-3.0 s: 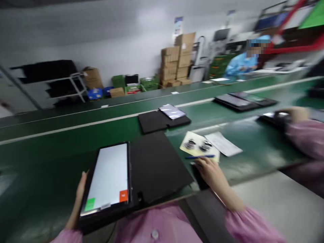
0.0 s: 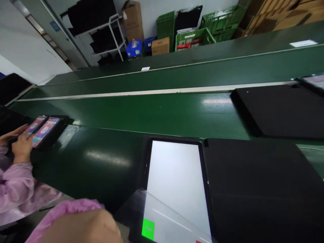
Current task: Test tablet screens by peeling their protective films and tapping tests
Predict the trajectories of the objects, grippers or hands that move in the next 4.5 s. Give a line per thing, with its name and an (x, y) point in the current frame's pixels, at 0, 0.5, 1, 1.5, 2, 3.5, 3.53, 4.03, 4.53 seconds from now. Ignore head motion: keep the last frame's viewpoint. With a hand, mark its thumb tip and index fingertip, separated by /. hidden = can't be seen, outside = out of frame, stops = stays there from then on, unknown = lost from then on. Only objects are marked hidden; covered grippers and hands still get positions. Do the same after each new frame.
clear protective film: (157, 213) (147, 198) (163, 189) (185, 119) (201, 110) (177, 135) (177, 136) (174, 164) (173, 187)
left hand: (58, 156)/(81, 150) (106, 183)/(104, 185) (153, 143)/(159, 138) (134, 132)/(141, 128) (134, 137)/(137, 131) (133, 156)/(142, 147) (134, 156)/(143, 147) (139, 158)/(150, 151) (137, 158)/(150, 152)

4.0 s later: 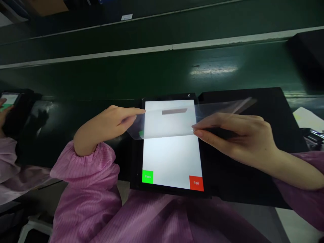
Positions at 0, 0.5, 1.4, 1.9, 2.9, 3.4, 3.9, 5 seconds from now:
clear protective film: (172, 122) (172, 141) (176, 116) stops
left hand: (136, 118)/(147, 112) (133, 119)/(147, 113) (146, 99)/(151, 96) (148, 95)/(150, 100) unknown
right hand: (194, 130)/(197, 133) (152, 208)/(148, 185) (211, 131)/(194, 123) (202, 99)/(192, 90) (195, 104)/(197, 106) (194, 103)/(197, 103) (177, 151)/(172, 140) (173, 120)/(170, 118)

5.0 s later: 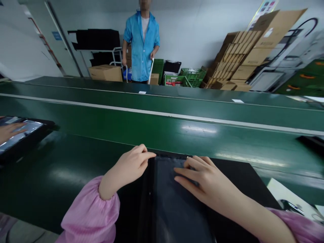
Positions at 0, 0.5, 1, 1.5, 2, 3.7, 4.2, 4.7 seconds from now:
black foam tray: (215, 215) (215, 215) (215, 215) (215, 215) (215, 215) (188, 128) (191, 133) (191, 133)
black tablet: (181, 206) (181, 206) (181, 206) (181, 206) (181, 206) (165, 125) (170, 128) (170, 128)
clear protective film: (181, 206) (181, 206) (181, 206) (181, 206) (181, 206) (165, 125) (170, 128) (170, 128)
black foam tray: hidden hidden hidden hidden hidden (194, 171) (199, 214) (197, 223)
black tablet: hidden hidden hidden hidden hidden (171, 172) (169, 203) (164, 204)
black tablet: hidden hidden hidden hidden hidden (224, 173) (247, 230) (243, 237)
clear protective film: hidden hidden hidden hidden hidden (224, 173) (247, 230) (241, 236)
clear protective film: hidden hidden hidden hidden hidden (171, 172) (169, 203) (164, 204)
left hand: (146, 157)/(155, 155) (148, 163)/(163, 162) (151, 161)/(163, 160) (146, 158)/(160, 156) (141, 158)/(154, 159) unknown
right hand: (177, 176)/(172, 172) (197, 165)/(186, 164) unknown

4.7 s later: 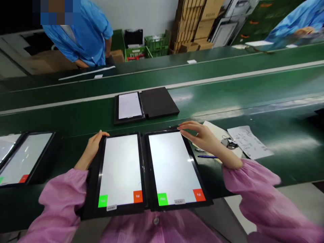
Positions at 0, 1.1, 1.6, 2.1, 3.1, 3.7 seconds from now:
clear protective film: (175, 167) (170, 143) (167, 133) (169, 133) (162, 129) (165, 116)
left hand: (102, 130)/(108, 137) (160, 138)/(155, 140) (159, 128)/(153, 129) (167, 127)/(156, 129) (156, 121)/(147, 126) (150, 116)/(143, 120)
right hand: (180, 132)/(178, 134) (211, 195)/(210, 193) (201, 208)/(206, 193) (200, 205)/(207, 192) (201, 201)/(205, 190) (198, 169)/(197, 162)

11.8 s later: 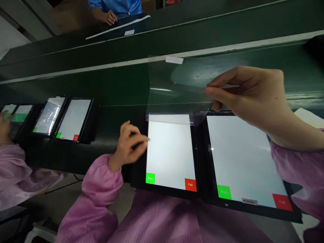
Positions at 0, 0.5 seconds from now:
clear protective film: (178, 88) (173, 93)
left hand: (147, 143)/(151, 140) (105, 150)/(105, 145)

